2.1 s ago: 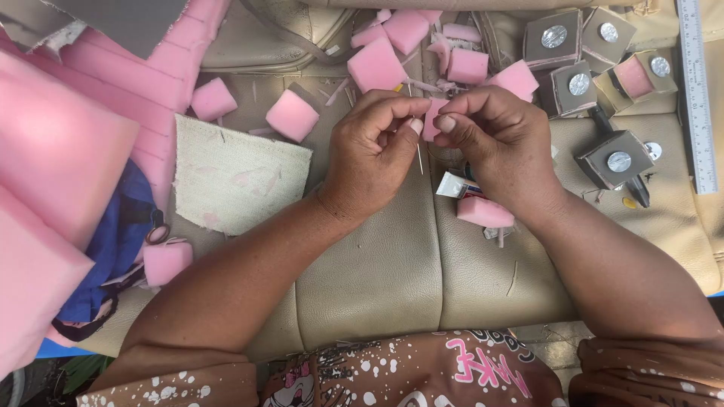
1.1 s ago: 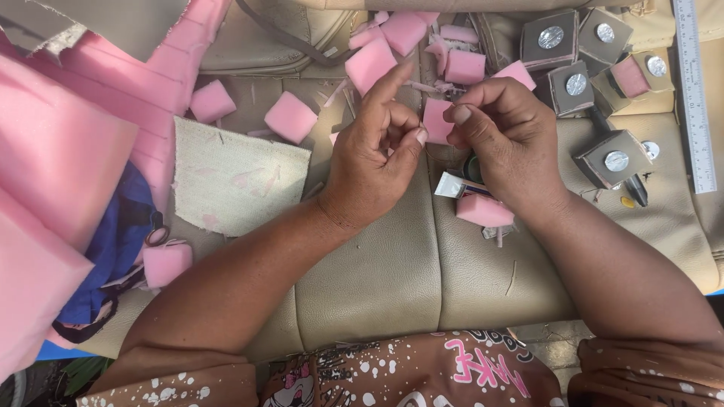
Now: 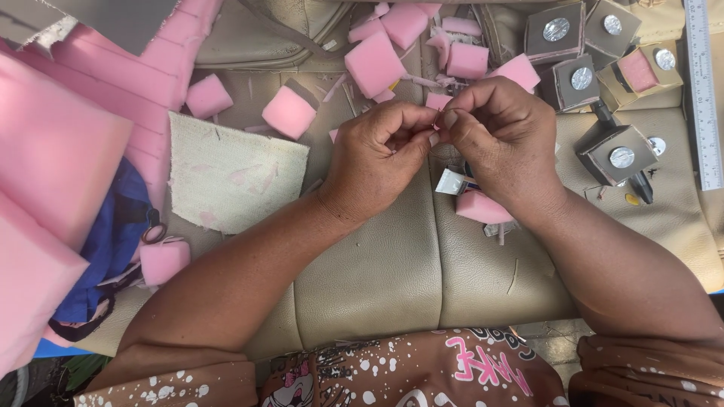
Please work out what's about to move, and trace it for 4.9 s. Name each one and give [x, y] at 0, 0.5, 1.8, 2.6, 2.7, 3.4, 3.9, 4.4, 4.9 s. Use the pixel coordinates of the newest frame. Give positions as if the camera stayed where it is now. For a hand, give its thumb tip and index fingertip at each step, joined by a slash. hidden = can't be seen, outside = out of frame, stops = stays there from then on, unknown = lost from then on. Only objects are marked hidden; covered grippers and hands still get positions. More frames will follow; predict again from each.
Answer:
long needle with thread: hidden hidden hidden [423, 122] [421, 130] [409, 113] hidden hidden hidden
left hand: [436, 133]/[436, 124] [435, 132]/[436, 127] [436, 133]/[434, 131] [422, 130]/[432, 111] [431, 126]/[433, 116] [410, 126]/[417, 119] [430, 134]/[438, 112] [430, 134]/[437, 117] [429, 134]/[435, 119]

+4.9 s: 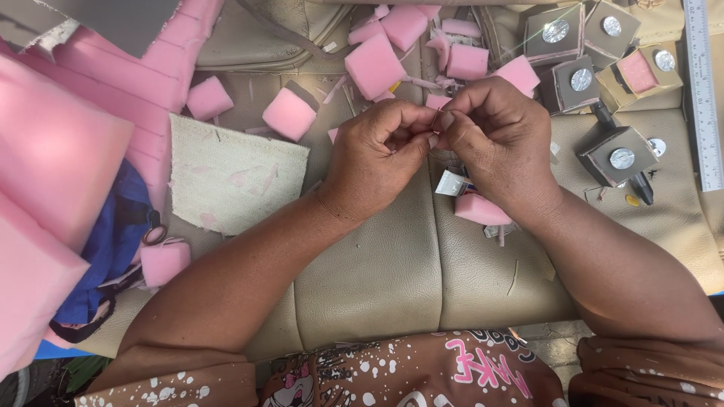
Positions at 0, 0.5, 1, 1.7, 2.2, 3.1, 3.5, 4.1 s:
long needle with thread: hidden hidden [445, 169] hidden hidden [511, 40] [538, 33] [509, 37]
tied pink foam piece: hidden hidden hidden [464, 149] [469, 124] [429, 109] [448, 117] [439, 134]
left hand: [429, 135]/[435, 120] [427, 131]/[430, 126] [416, 116]/[416, 123] [384, 77]/[390, 93] [478, 182]/[444, 87] [409, 111]/[426, 106] [409, 128]/[413, 131] [439, 160]/[457, 107]
right hand: [452, 120]/[451, 119] [438, 113]/[443, 116] [438, 138]/[446, 112] [497, 98]/[489, 94] [498, 82]/[495, 81] [486, 87]/[489, 87] [512, 61]/[522, 64] [488, 87]/[495, 82]

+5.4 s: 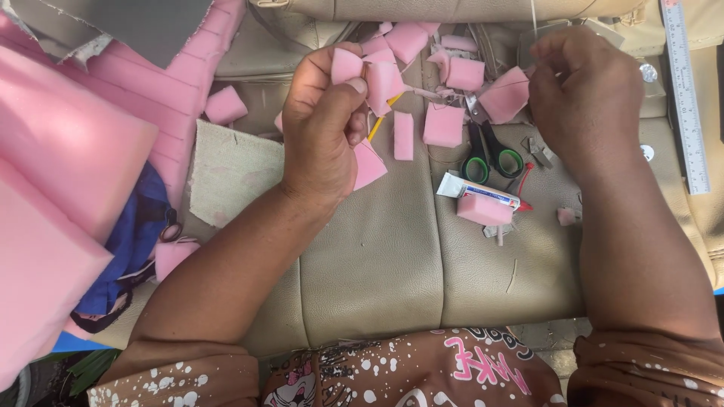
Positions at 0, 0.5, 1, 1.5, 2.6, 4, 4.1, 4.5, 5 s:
long needle with thread: [534, 23] [496, 58] [452, 100] [515, 45] hidden hidden hidden hidden hidden
tied pink foam piece: [366, 77] [349, 92] [415, 159] [427, 136] hidden [430, 151] [429, 152] [434, 157] [433, 158]
left hand: [355, 85]/[355, 58] [349, 104]/[345, 53] [412, 152]/[425, 114] [389, 123]/[427, 102] [451, 134]/[431, 155] [423, 119]/[422, 87] [422, 118]/[428, 98] [431, 128]/[433, 128] [437, 147]/[422, 157]
right hand: [549, 71]/[538, 55] [602, 24]/[603, 13] [437, 165]/[424, 129] [494, 86]/[499, 92] [477, 144]/[482, 143] [468, 109]/[481, 99] [467, 106]/[479, 98] [456, 123]/[460, 113] [438, 151]/[443, 139]

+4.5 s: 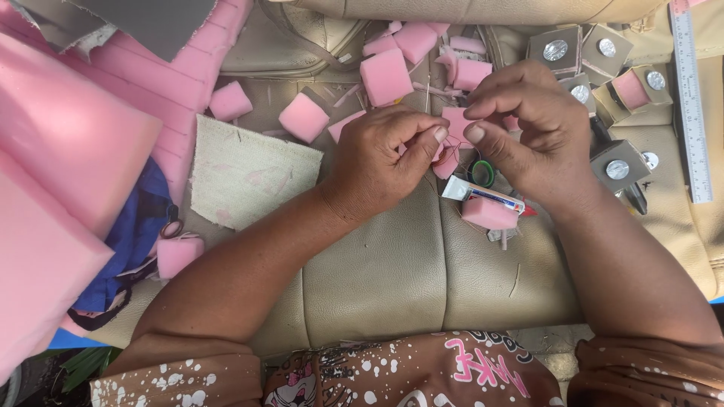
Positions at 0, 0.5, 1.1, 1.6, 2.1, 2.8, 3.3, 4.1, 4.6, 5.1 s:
left hand: [440, 129]/[441, 130] [444, 149]/[429, 158] [441, 140]/[444, 130] [422, 130]/[450, 114] [445, 146]/[447, 133] [444, 149]/[450, 143] stops
right hand: [465, 125]/[469, 115] [446, 153]/[451, 141] [457, 137]/[460, 138] [466, 130]/[472, 136] [464, 121]/[465, 122] [460, 123]/[459, 128] stops

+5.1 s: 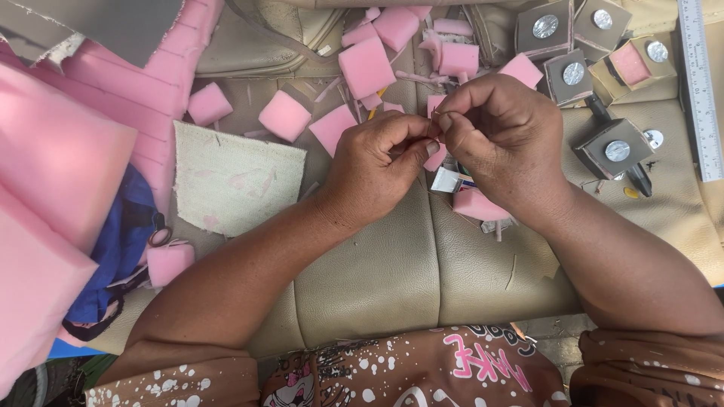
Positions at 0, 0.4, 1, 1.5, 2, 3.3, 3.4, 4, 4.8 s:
tied pink foam piece: [433, 154] [434, 155] [434, 155] [434, 155] [435, 156] [435, 156] [435, 156] [421, 154] [418, 151]
left hand: [432, 143]/[434, 136] [435, 146]/[436, 137] [435, 146]/[439, 136] [436, 145]/[438, 137] [434, 142]/[438, 136] [431, 143]/[439, 135] [434, 143]/[438, 135] [422, 126]/[431, 119] [362, 107]/[362, 102]
right hand: [445, 113]/[445, 119] [447, 113]/[445, 116] [442, 111]/[443, 117] [445, 110]/[445, 116] [441, 115]/[443, 117] [443, 109]/[444, 114] [443, 111]/[443, 114] [442, 126]/[443, 130] [457, 137]/[444, 123]

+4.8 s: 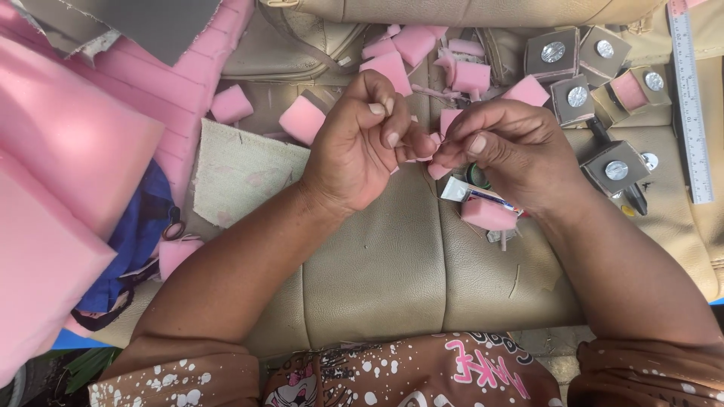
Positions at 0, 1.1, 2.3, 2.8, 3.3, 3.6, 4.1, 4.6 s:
long needle with thread: hidden [553, 41] [665, 4] outside outside outside [532, 19] [448, 93]
tied pink foam piece: [433, 158] [458, 135] [433, 173] [423, 146] [383, 72] [381, 92] [414, 87] [430, 107]
left hand: [383, 115]/[383, 110] [442, 137]/[428, 150] [427, 162]/[436, 161] [426, 155]/[443, 139] [381, 61]/[372, 35] [367, 75]/[379, 63] [406, 87]/[401, 73] [422, 107]/[412, 92]
right hand: [472, 148]/[459, 134] [526, 81]/[525, 74] [648, 16]/[644, 35] [650, 5]/[666, 9] [649, 4]/[653, 17] outside/[660, 13] [534, 64]/[537, 68] [450, 126]/[454, 126]

